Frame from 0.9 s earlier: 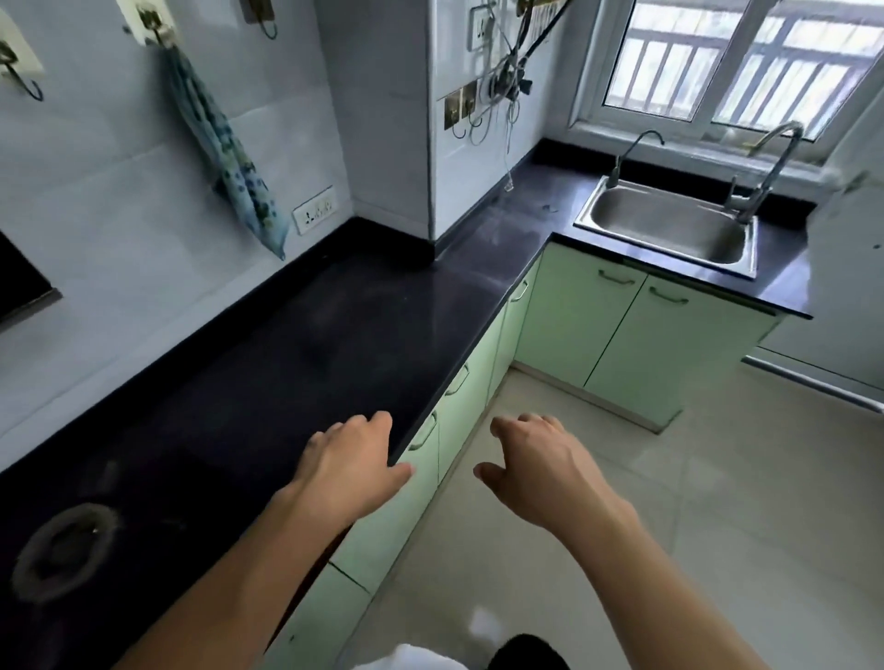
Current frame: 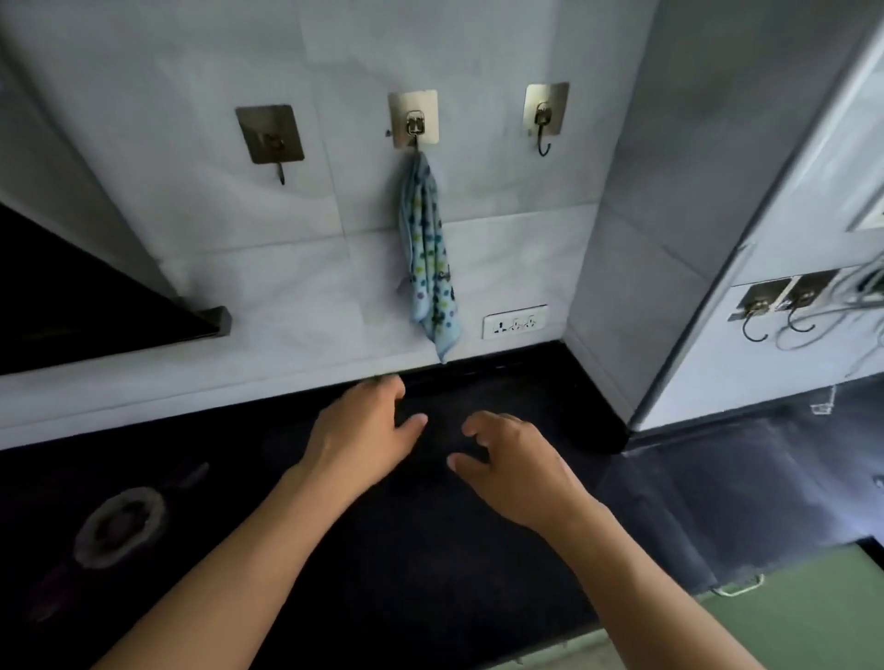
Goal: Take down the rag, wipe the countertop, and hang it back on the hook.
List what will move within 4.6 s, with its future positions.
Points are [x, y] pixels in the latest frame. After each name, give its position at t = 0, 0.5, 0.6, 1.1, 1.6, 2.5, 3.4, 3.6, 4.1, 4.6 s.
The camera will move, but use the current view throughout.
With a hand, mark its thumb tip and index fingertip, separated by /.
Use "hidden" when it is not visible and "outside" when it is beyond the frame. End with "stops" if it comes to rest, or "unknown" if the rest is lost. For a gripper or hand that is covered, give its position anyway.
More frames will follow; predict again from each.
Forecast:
light blue polka-dot rag: [430, 260] [432, 263] [432, 264] [430, 232] [452, 333] [466, 550] [455, 507] [557, 517] [484, 467] [386, 623]
left hand: [427, 414]/[401, 393] [427, 208]/[414, 213] [428, 201]/[417, 209] [415, 163]/[413, 172] [434, 271]/[429, 273] [371, 644]/[308, 613] [379, 666]/[299, 587] stops
right hand: [447, 457]/[461, 431] [444, 214]/[452, 208] [440, 203]/[450, 198] [446, 164]/[445, 175] [449, 264]/[443, 248] [479, 600]/[461, 550] [487, 525]/[462, 498] [552, 558]/[541, 520] [494, 496]/[485, 469] [437, 641]/[406, 623]

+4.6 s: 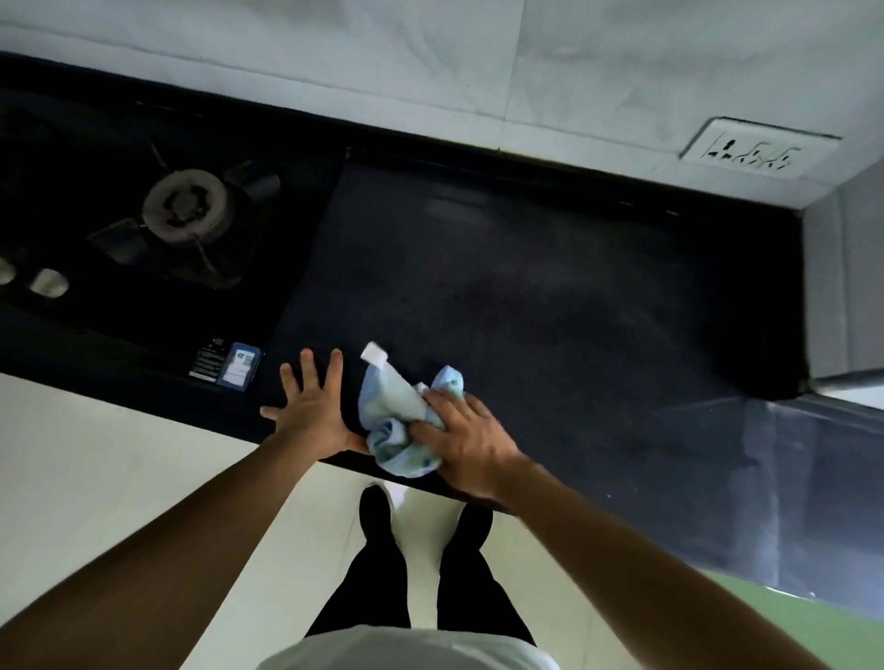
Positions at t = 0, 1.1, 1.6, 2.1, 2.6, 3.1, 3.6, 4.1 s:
light blue polka-dot rag: [403, 414] [572, 369] [555, 439] [423, 413] [396, 440] [492, 330] outside outside
left hand: [380, 456]/[337, 351] [380, 439]/[328, 361] [380, 437]/[324, 360] [371, 443]/[384, 406] [382, 422]/[374, 422] [436, 201]/[417, 201] outside outside
right hand: [440, 463]/[418, 433] [544, 412]/[557, 377] [505, 479]/[536, 446] [414, 455]/[425, 420] [430, 436]/[432, 453] [648, 232]/[649, 262] outside outside

